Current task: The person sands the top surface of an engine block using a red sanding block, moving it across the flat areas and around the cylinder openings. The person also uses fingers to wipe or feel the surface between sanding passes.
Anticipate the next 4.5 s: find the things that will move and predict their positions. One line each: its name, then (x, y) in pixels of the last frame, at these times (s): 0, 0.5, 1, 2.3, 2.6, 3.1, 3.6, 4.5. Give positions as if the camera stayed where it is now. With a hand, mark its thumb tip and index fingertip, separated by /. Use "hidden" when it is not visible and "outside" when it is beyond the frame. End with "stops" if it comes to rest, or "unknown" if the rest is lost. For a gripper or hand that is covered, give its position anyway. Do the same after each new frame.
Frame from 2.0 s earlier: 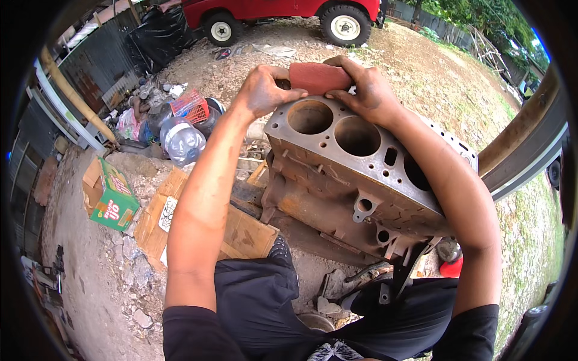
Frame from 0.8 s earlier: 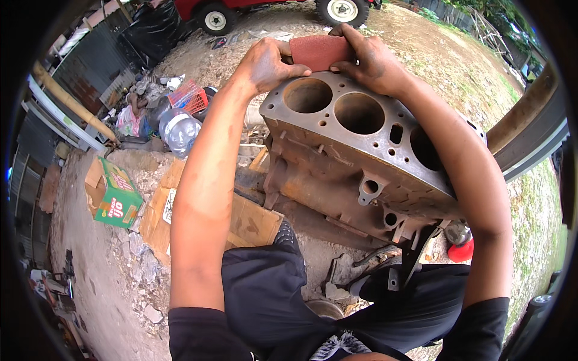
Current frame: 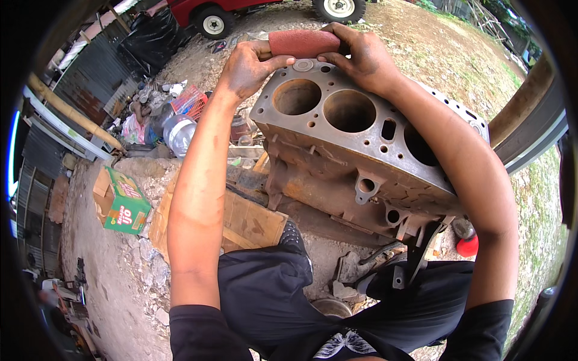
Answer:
red sandpaper: (303, 43) (294, 50) (288, 54) (285, 65) (304, 63) (305, 64) (304, 62) (328, 63)
left hand: (295, 63)/(289, 53) (293, 72)/(289, 54) (286, 76)/(284, 57) (287, 77)/(276, 55) (301, 77)/(288, 54) (297, 75)/(296, 56) (305, 70)/(302, 57) (322, 73)/(317, 66)
right hand: (322, 58)/(321, 38) (317, 61)/(303, 26) (313, 69)/(288, 24) (313, 75)/(271, 39) (325, 74)/(285, 37) (328, 72)/(291, 28) (331, 63)/(300, 26) (352, 38)/(361, 7)

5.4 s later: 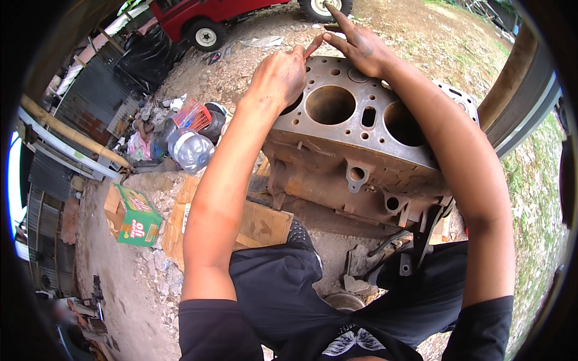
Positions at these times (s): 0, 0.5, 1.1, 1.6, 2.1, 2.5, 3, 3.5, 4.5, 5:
red sandpaper: (311, 48) (308, 50) (269, 70) (264, 77) (271, 77) (272, 72) (276, 71) (273, 73) (288, 62) (278, 98)
left hand: (302, 62)/(296, 57) (296, 60)/(292, 53) (264, 78)/(278, 62) (256, 80)/(273, 69) (258, 77)/(275, 70) (260, 73)/(279, 64) (259, 73)/(280, 67) (265, 74)/(279, 70) (278, 71)/(286, 66) (284, 82)/(276, 81)
right hand: (327, 35)/(333, 4) (325, 36)/(333, 3) (320, 43)/(325, 10) (318, 46)/(317, 20) (317, 46)/(313, 21) (313, 46)/(310, 23) (312, 49)/(302, 22) (307, 52)/(296, 24) (305, 57)/(294, 29) (291, 64)/(275, 36)

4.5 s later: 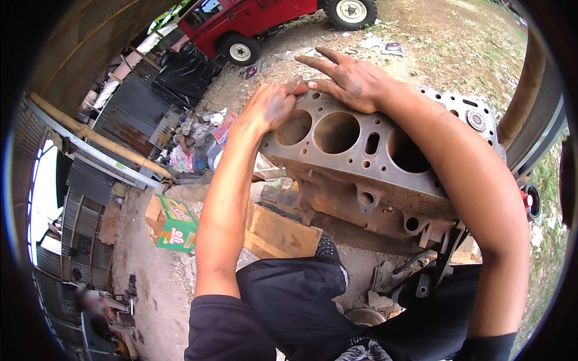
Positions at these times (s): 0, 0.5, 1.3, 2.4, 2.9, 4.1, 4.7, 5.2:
red sandpaper: (297, 89) (288, 127) (298, 101) (300, 100) (309, 130) (254, 79) (276, 101) (292, 95)
left hand: (288, 100)/(297, 92) (290, 114)/(287, 110) (305, 112)/(304, 98) (319, 117)/(307, 99) (314, 141)/(305, 124) (236, 74)/(242, 74) (283, 105)/(286, 96) (305, 112)/(304, 99)
right hand: (307, 86)/(295, 57) (295, 95)/(278, 68) (303, 72)/(290, 39) (307, 72)/(296, 44) (311, 77)/(302, 50) (337, 30)/(344, 36) (335, 36)/(346, 42) (326, 49)/(334, 47)

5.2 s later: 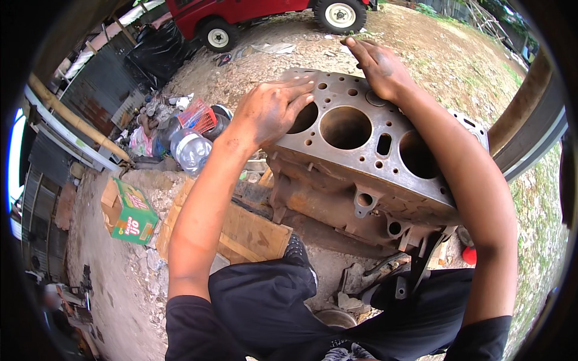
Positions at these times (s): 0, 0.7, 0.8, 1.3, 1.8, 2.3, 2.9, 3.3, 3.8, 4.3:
red sandpaper: (298, 79) (330, 76) (330, 81) (325, 68) (341, 84) (323, 74) (325, 85) (336, 81) (344, 74) (337, 78)
left hand: (311, 100)/(308, 87) (348, 101)/(338, 83) (345, 106)/(337, 85) (337, 95)/(332, 80) (347, 111)/(340, 93) (344, 99)/(330, 84) (350, 101)/(335, 86) (355, 103)/(339, 85) (360, 101)/(347, 80) (349, 102)/(341, 81)
right hand: (346, 41)/(346, 42) (361, 31)/(362, 32) (361, 31)/(362, 30) (357, 28)/(359, 31) (360, 30)/(361, 30) (356, 27)/(357, 31) (358, 29)/(358, 36) (359, 28)/(360, 36) (361, 23)/(354, 35) (355, 26)/(352, 34)

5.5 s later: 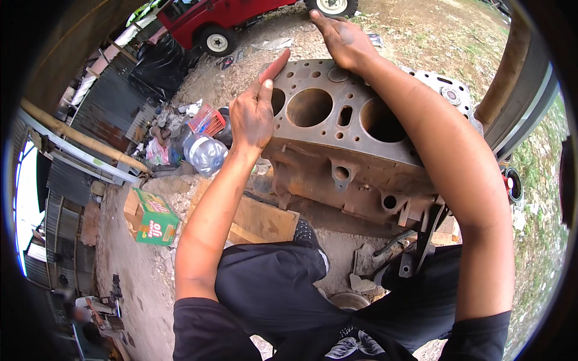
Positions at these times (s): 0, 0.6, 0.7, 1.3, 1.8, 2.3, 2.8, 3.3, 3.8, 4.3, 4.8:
red sandpaper: (275, 67) (266, 60) (265, 60) (267, 45) (282, 47) (340, 76) (353, 76) (366, 84) (351, 99) (342, 100) (337, 94)
left hand: (272, 79)/(282, 61) (256, 72)/(261, 68) (248, 72)/(258, 63) (256, 62)/(235, 49) (266, 63)/(262, 51) (318, 83)/(314, 63) (331, 75)/(349, 71) (348, 89)/(345, 70) (354, 112)/(343, 81) (346, 110)/(335, 92) (342, 113)/(330, 101)
right hand: (311, 14)/(318, 22) (309, 17)/(320, 10) (297, 29)/(301, 16) (274, 44)/(279, 27) (274, 65)/(271, 55) (346, 81)/(337, 69) (350, 90)/(351, 66) (375, 86)/(363, 73) (365, 89)/(352, 90) (348, 91)/(348, 90) (340, 95)/(330, 76)

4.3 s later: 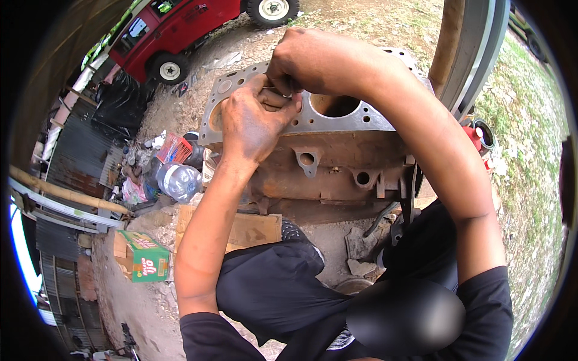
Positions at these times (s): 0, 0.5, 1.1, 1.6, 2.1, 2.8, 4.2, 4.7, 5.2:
red sandpaper: (293, 95) (286, 90) (287, 102) (293, 99) (285, 108) (287, 99) (296, 97) (304, 85) (304, 82)
left hand: (299, 103)/(285, 89) (295, 107)/(282, 99) (275, 111)/(270, 101) (292, 114)/(283, 101) (273, 111)/(268, 101) (270, 107)/(266, 99) (276, 106)/(271, 96) (284, 105)/(281, 95) (298, 105)/(295, 94)
right hand: (296, 84)/(296, 84) (289, 91)/(277, 75) (294, 96)/(283, 92) (296, 90)/(286, 87) (293, 102)/(287, 99) (296, 98)/(289, 101) (309, 88)/(305, 81) (310, 76)/(304, 68) (298, 83)/(295, 71)

